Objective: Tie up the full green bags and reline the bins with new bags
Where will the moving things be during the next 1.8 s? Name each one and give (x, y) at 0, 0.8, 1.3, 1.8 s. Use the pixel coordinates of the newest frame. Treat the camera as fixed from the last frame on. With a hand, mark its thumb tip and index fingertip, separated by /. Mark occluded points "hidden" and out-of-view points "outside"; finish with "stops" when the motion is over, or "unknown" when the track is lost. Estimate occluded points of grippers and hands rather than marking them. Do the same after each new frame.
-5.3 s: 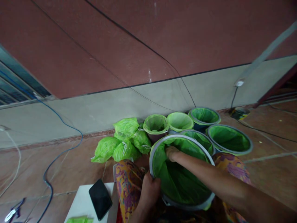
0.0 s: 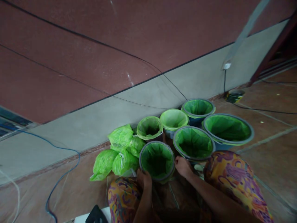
right hand: (176, 161)/(175, 163) (165, 144)/(165, 145) (166, 147)/(164, 148) unknown

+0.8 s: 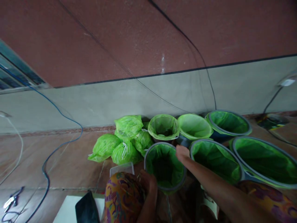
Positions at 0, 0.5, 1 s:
left hand: (150, 176)/(147, 173) (145, 172)/(145, 169) (146, 170)/(146, 168)

